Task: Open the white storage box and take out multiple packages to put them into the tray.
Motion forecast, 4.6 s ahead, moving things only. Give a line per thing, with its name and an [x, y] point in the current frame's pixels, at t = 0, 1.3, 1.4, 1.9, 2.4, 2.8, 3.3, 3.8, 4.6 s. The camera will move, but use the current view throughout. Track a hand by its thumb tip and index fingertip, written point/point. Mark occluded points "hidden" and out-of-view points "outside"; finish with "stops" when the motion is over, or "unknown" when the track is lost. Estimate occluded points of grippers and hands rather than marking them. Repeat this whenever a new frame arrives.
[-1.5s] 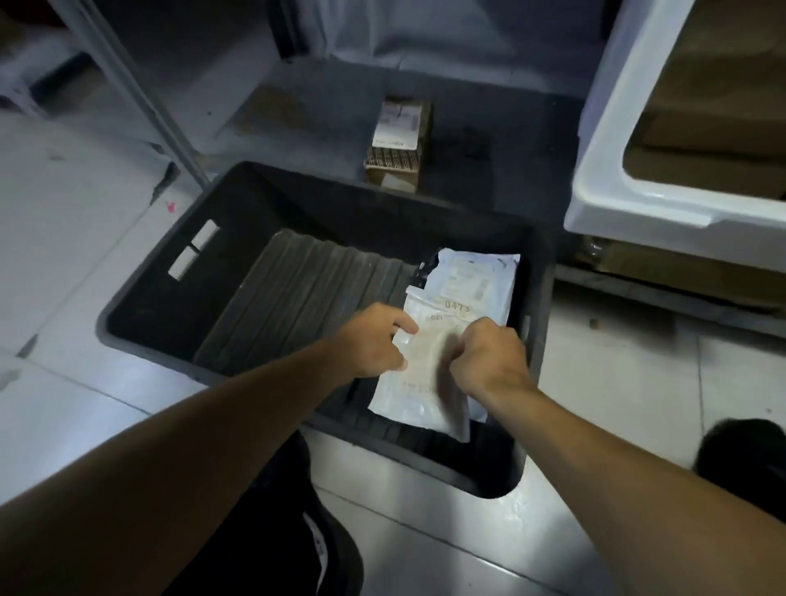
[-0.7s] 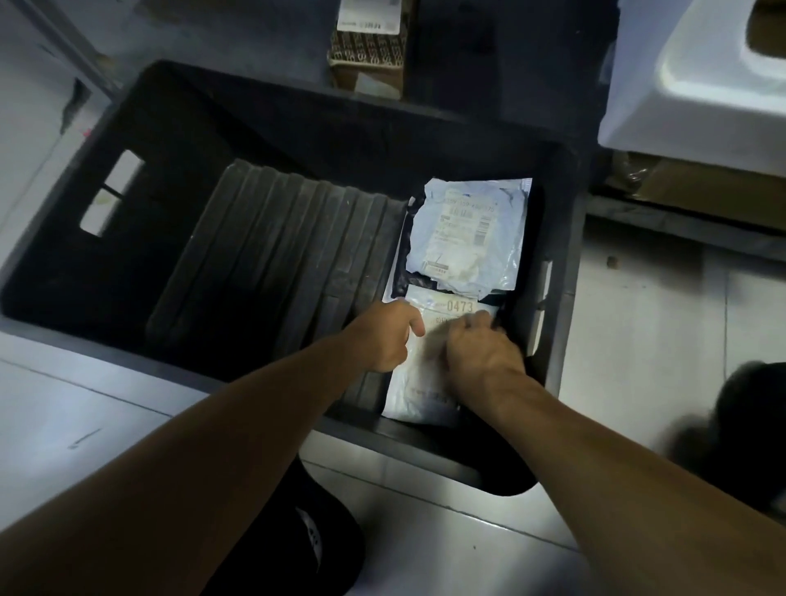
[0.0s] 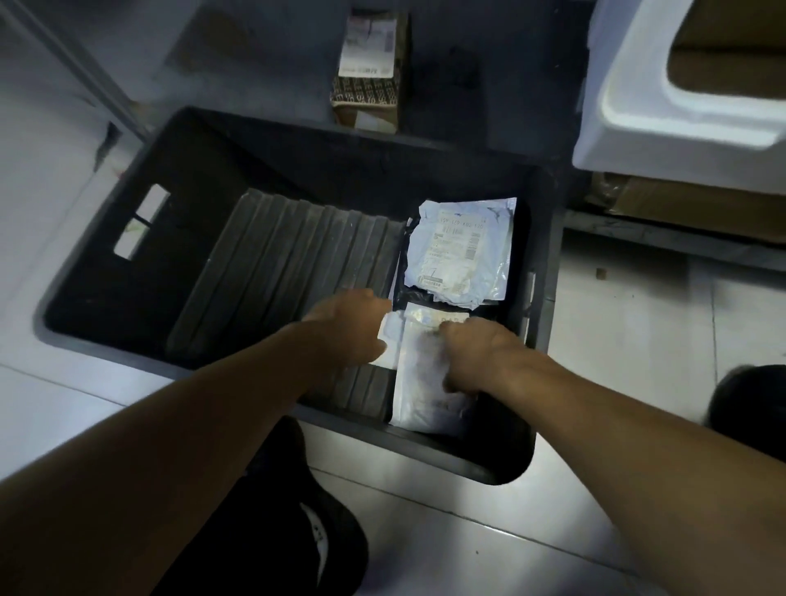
left hand: [383, 342]/[386, 306] outside outside outside outside outside outside outside outside
right hand: [453, 381]/[446, 347] outside outside outside outside unknown

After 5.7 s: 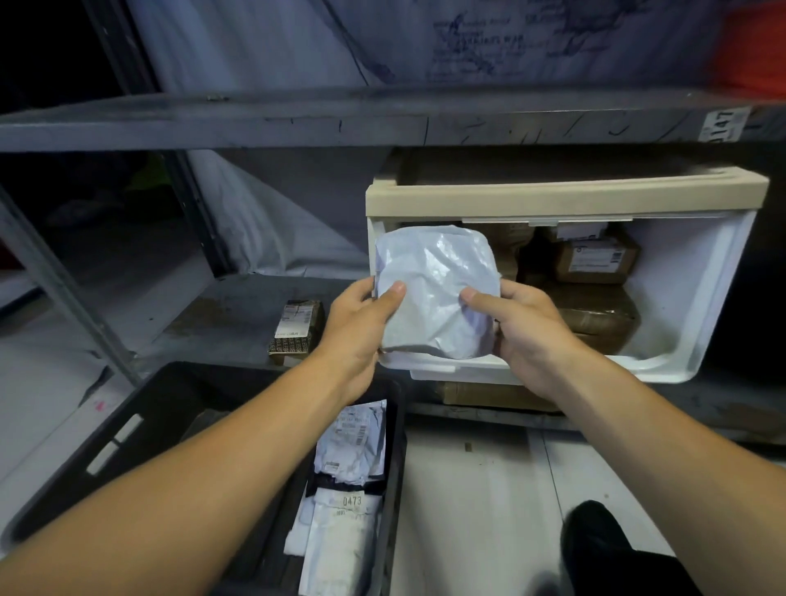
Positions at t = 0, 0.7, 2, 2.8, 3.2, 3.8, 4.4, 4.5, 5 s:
pale gray mailer with handwriting: [436, 291] [426, 288] [430, 305] [362, 360] [337, 449] [333, 543] [337, 564] [338, 562] [337, 532]
left hand: [402, 285]/[400, 281] [419, 292]/[435, 289] [387, 286]/[404, 287] [316, 336]/[335, 343] [303, 420]/[316, 427] [315, 532]/[313, 520] [315, 543]/[303, 545] [318, 533]/[301, 537] [317, 422]/[300, 352]
right hand: [461, 289]/[457, 282] [415, 314]/[410, 312] [460, 308]/[461, 306] [397, 354]/[399, 359] [366, 452]/[366, 454] [350, 517]/[351, 506] [345, 553]/[338, 533] [343, 543]/[341, 524] [332, 426]/[330, 361]

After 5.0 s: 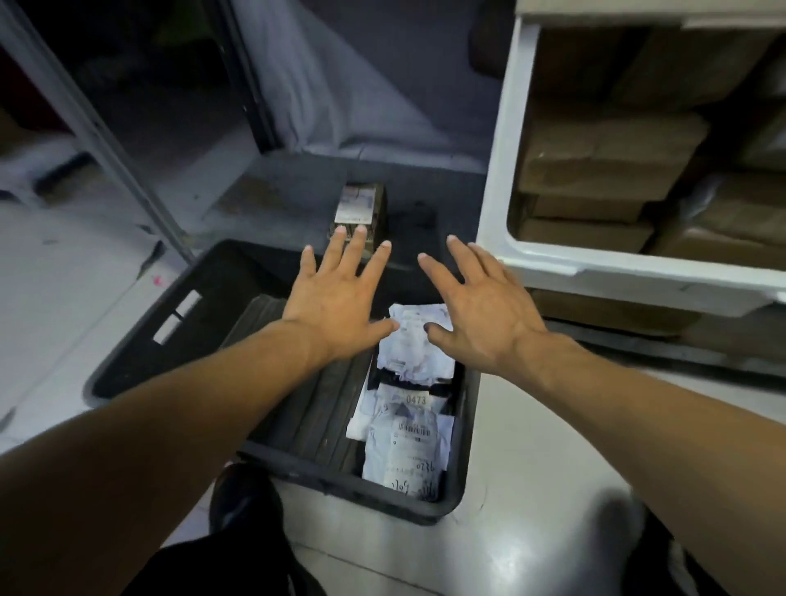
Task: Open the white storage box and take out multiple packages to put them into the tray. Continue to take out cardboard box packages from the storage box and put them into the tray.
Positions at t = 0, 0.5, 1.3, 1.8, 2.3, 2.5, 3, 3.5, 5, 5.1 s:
Zaizai cardboard box with shipping label: [688, 68] [688, 68] [684, 78] [676, 77] [679, 93] [677, 91] [689, 89] [714, 110] [744, 186] [735, 178]
left hand: [402, 315]/[383, 231] [613, 242]/[606, 113] [691, 78]/[648, 62] [690, 60]/[656, 35] [689, 106]/[658, 64] [663, 141]/[656, 47] [635, 144]/[624, 97] [633, 136]/[620, 102] [707, 70]/[684, 100] [751, 78]/[706, 123]
right hand: [422, 321]/[422, 245] [669, 265]/[713, 150] [721, 101]/[760, 53] [721, 79]/[726, 64] [769, 50]/[758, 57] [764, 52]/[730, 67] [773, 48]/[765, 52] outside/[784, 82] outside outside

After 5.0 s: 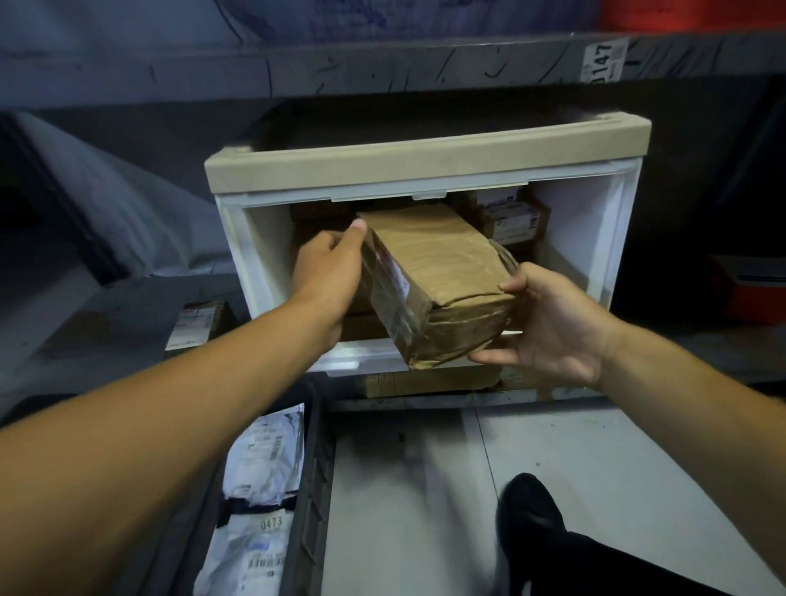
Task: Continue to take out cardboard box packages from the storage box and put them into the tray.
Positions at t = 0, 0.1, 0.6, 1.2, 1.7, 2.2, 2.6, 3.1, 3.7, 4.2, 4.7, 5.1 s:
Zaizai cardboard box with shipping label: [437, 283] [427, 280] [375, 306] [326, 307] [297, 325] [269, 315] [288, 310] [302, 346] [304, 305] [285, 327] [298, 323] [327, 304]
left hand: [359, 219]/[365, 235] [380, 225]/[384, 248] [341, 269]/[353, 285] [264, 284]/[284, 296] [166, 236]/[263, 278] [194, 269]/[233, 301] [174, 261]/[259, 306] [219, 300]/[253, 326] [202, 287]/[255, 301] [223, 268]/[239, 282] [260, 292]/[302, 310] [224, 256]/[281, 296]
right hand: [494, 289]/[480, 293] [470, 287]/[451, 291] [443, 243]/[427, 274] [381, 261]/[375, 290] [340, 266]/[376, 253] [309, 327]/[347, 257] [344, 294]/[366, 285] [363, 260]/[352, 308] [373, 264]/[374, 282] [332, 290]/[332, 325] [322, 285]/[322, 308] [338, 251]/[371, 278]

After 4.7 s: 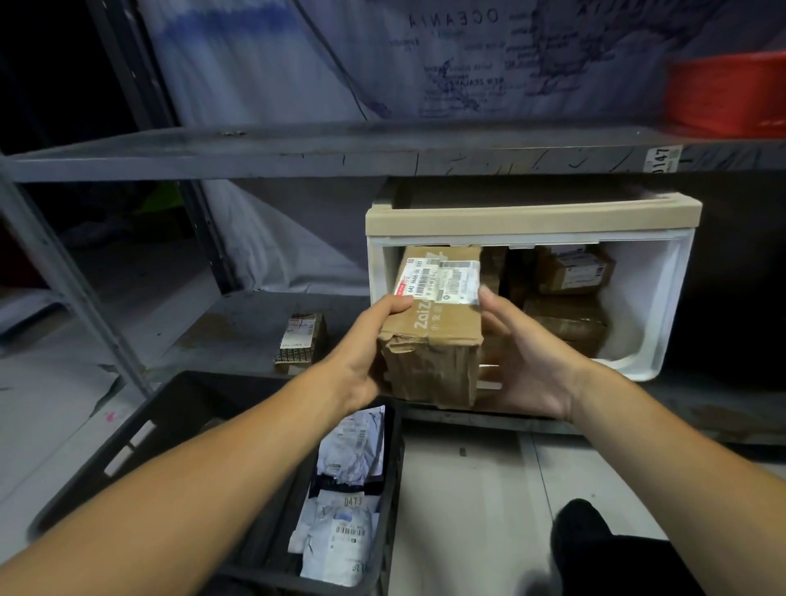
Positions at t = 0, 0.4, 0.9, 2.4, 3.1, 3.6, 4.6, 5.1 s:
Zaizai cardboard box with shipping label: [435, 324] [451, 315] [436, 316] [283, 380] [279, 409] [284, 419] [274, 406] [274, 406]
left hand: [413, 302]/[431, 318] [396, 277]/[417, 307] [386, 291]/[409, 308] [250, 358]/[253, 365] [250, 406]/[255, 409] [262, 415]/[260, 419] [300, 344]/[291, 282] [431, 339]/[424, 281]
right hand: [467, 299]/[446, 317] [472, 280]/[474, 302] [507, 263]/[478, 292] [322, 378]/[318, 381] [308, 413]/[302, 410] [307, 414]/[310, 413] [332, 352]/[346, 296] [452, 342]/[470, 287]

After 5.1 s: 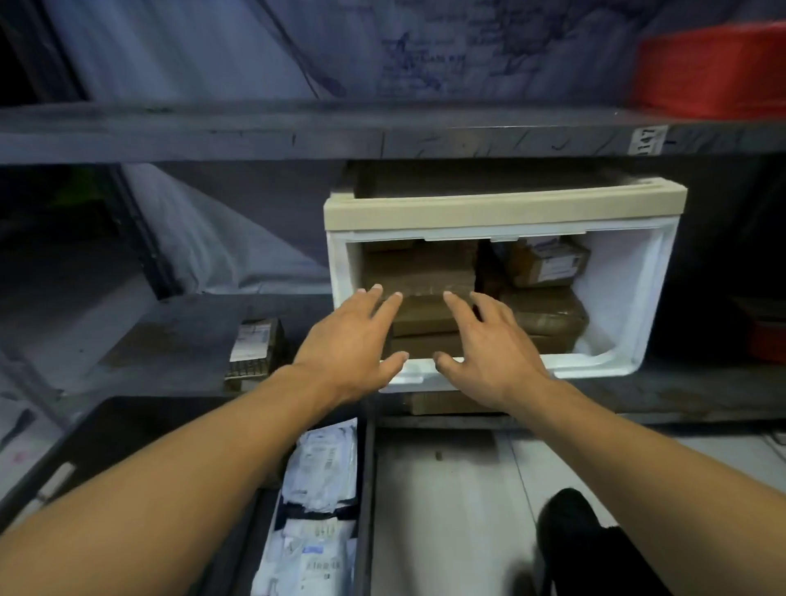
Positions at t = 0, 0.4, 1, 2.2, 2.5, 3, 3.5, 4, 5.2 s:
plain taped cardboard box: [419, 278] [430, 283] [446, 292] [435, 325] [427, 325] [411, 349] [427, 329] [424, 328] [396, 343]
left hand: [408, 349]/[397, 282] [421, 287]/[381, 260] [413, 266]/[388, 255] [388, 308]/[371, 322] [392, 311]/[385, 311] [380, 301]/[384, 317] [380, 323]/[382, 332] [381, 314]/[381, 329] [341, 299]/[368, 329]
right hand: [432, 351]/[449, 286] [460, 275]/[484, 253] [496, 263]/[501, 263] [488, 321]/[483, 318] [475, 339]/[465, 340] [444, 330]/[431, 346] [456, 307]/[459, 320] [474, 310]/[472, 317] [461, 309]/[468, 281]

